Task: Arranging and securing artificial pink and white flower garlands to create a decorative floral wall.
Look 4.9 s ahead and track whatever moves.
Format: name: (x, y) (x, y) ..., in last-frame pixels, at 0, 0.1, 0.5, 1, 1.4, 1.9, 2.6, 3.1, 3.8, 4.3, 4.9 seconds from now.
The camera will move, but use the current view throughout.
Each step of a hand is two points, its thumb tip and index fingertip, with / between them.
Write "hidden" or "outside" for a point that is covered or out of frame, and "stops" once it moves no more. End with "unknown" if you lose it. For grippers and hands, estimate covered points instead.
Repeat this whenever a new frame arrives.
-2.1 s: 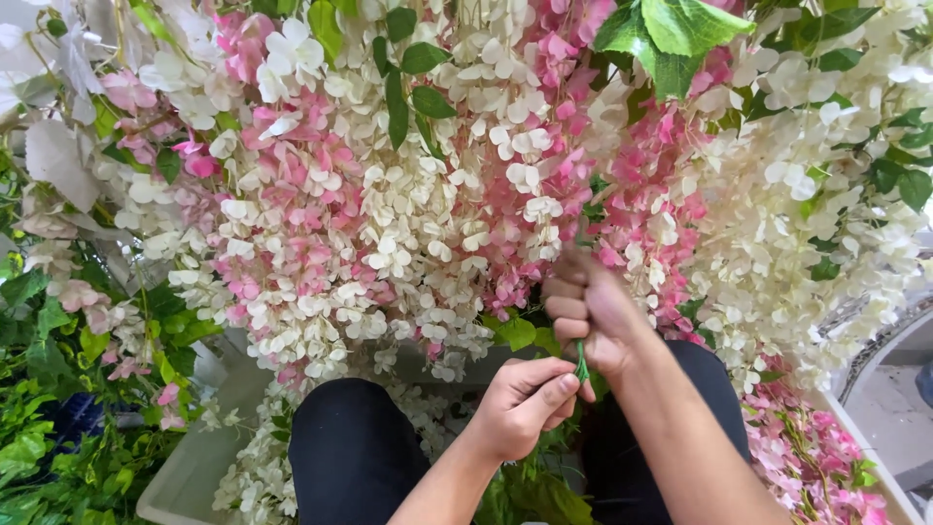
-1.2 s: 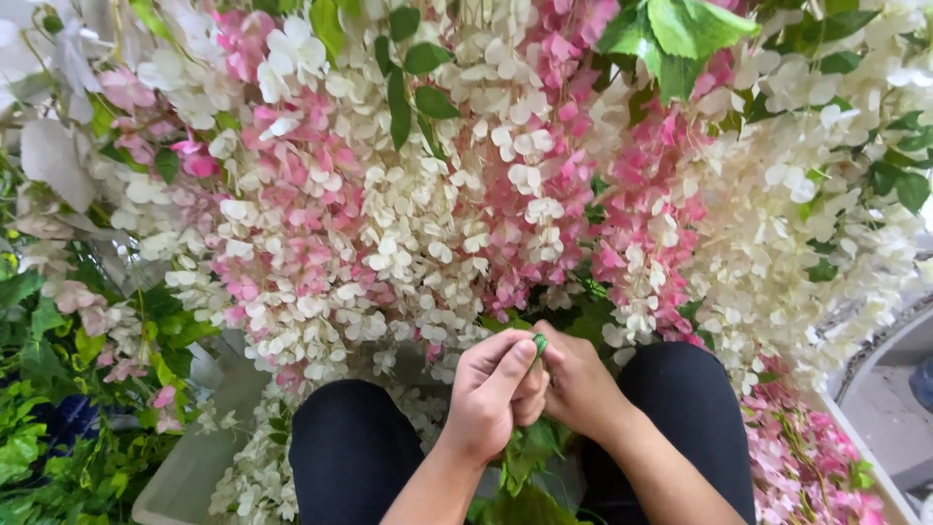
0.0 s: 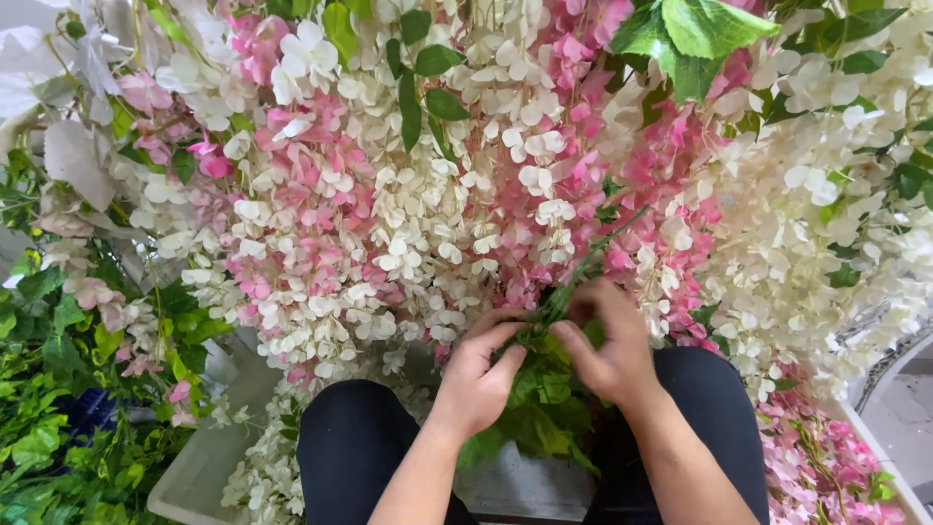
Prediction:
bunch of artificial green leaf stems: (542, 391) (543, 402) (551, 398) (533, 391) (513, 402) (504, 408) (527, 428) (522, 429) (519, 442) (521, 438) (540, 442)
left hand: (522, 351)/(535, 332) (524, 352)/(538, 333) (496, 329)/(498, 295) (506, 329)/(509, 314) (476, 314)/(486, 301) (507, 329)/(501, 322) (523, 377)/(543, 372) (520, 339)/(546, 377) (521, 339)/(544, 374) (516, 332)/(540, 353) (541, 345)/(564, 360)
right hand: (563, 330)/(567, 312) (537, 338)/(537, 317) (539, 331)/(534, 327) (521, 348)/(524, 333) (528, 345)/(526, 328) (528, 335)/(526, 330) (567, 327)/(545, 299) (552, 325)/(553, 314) (544, 347)/(535, 327) (547, 338)/(536, 317) (552, 335)/(545, 326)

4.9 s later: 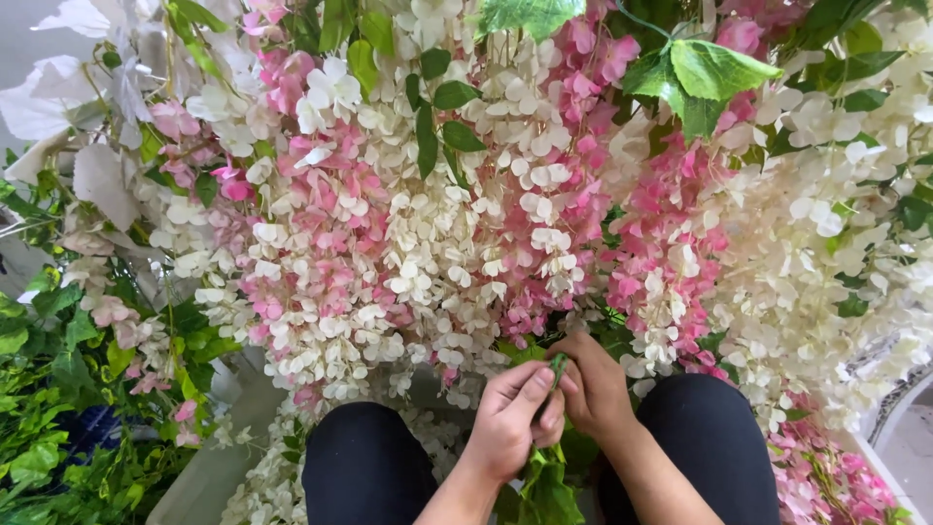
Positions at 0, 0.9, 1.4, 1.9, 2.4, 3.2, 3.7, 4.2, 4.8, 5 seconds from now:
bunch of artificial green leaf stems: (545, 470) (540, 475) (551, 469) (550, 480) (560, 478) (559, 475) (544, 462) (529, 461) (525, 469) (517, 461)
left hand: (545, 372)/(567, 387) (542, 366)/(568, 376) (547, 366)/(564, 388) (551, 383)/(568, 404) (559, 376)/(579, 399) (556, 376)/(577, 397) (528, 368)/(547, 383) (504, 356)/(526, 370) (493, 364)/(516, 379) (468, 344)/(493, 357)
right hand: (556, 362)/(549, 353) (552, 361)/(551, 349) (562, 345)/(560, 356) (567, 353)/(563, 353) (573, 346)/(571, 362) (572, 348)/(567, 378) (556, 345)/(541, 345) (531, 338)/(519, 335) (530, 345)/(513, 336) (526, 327)/(502, 297)

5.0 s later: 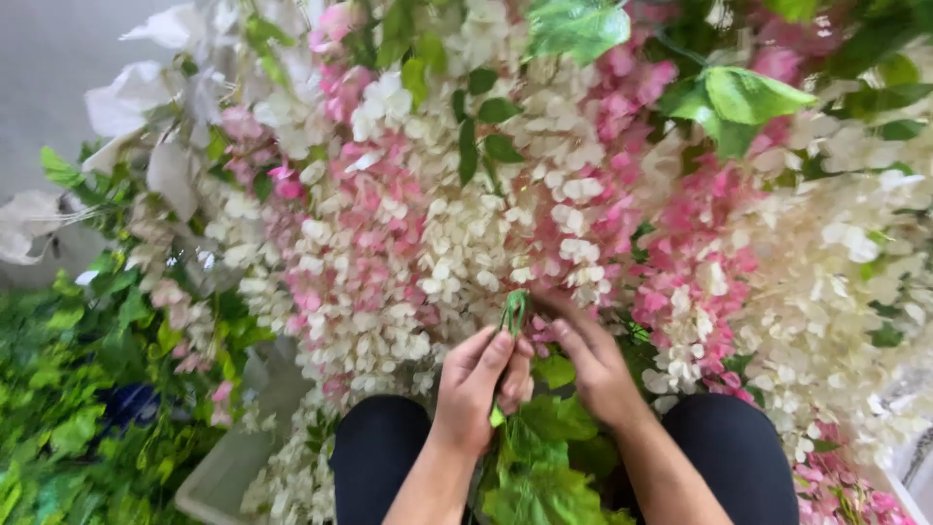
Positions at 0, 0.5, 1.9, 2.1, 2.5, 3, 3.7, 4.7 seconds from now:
bunch of artificial green leaf stems: (542, 449) (486, 426) (237, 3) (237, 1) (282, 19) (307, 56) (308, 75) (313, 97)
left hand: (502, 334)/(525, 349) (434, 277)/(466, 291) outside outside outside outside outside outside
right hand: (559, 324)/(537, 293) (505, 266)/(468, 235) outside outside outside outside outside outside

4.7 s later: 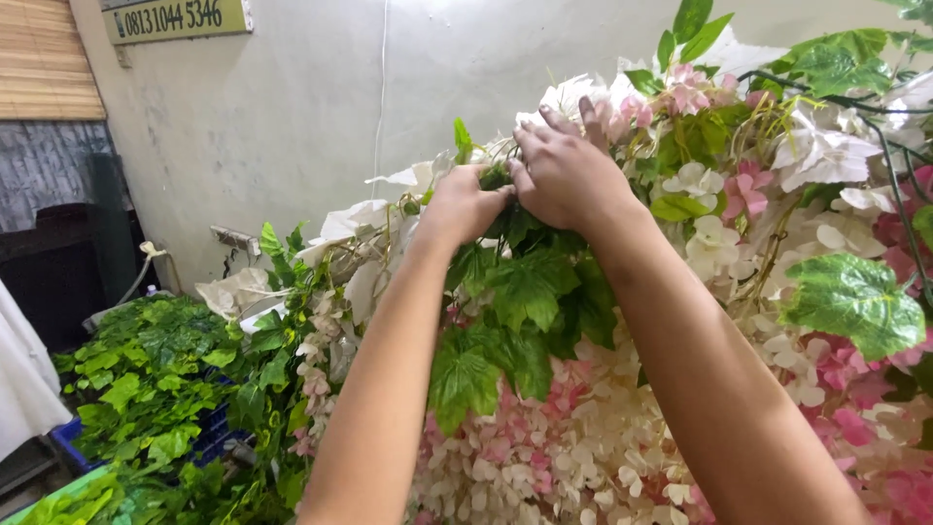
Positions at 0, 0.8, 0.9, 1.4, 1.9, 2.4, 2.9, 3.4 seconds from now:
bunch of artificial green leaf stems: (522, 289) (512, 272) (517, 274) (528, 279) (519, 287) (525, 287) (521, 296) (515, 286)
left hand: (512, 196)/(509, 192) (491, 213)/(495, 218) (490, 219)/(492, 219) (498, 274)/(494, 257) (475, 198)/(495, 154) (494, 205)/(516, 150) (511, 200)/(519, 157) (497, 257)/(517, 230)
right hand: (517, 168)/(521, 140) (556, 221)/(558, 207) (568, 225)/(572, 212) (551, 260)/(561, 242) (567, 192)/(562, 160) (555, 192)/(535, 145) (539, 213)/(535, 162) (552, 270)/(541, 247)

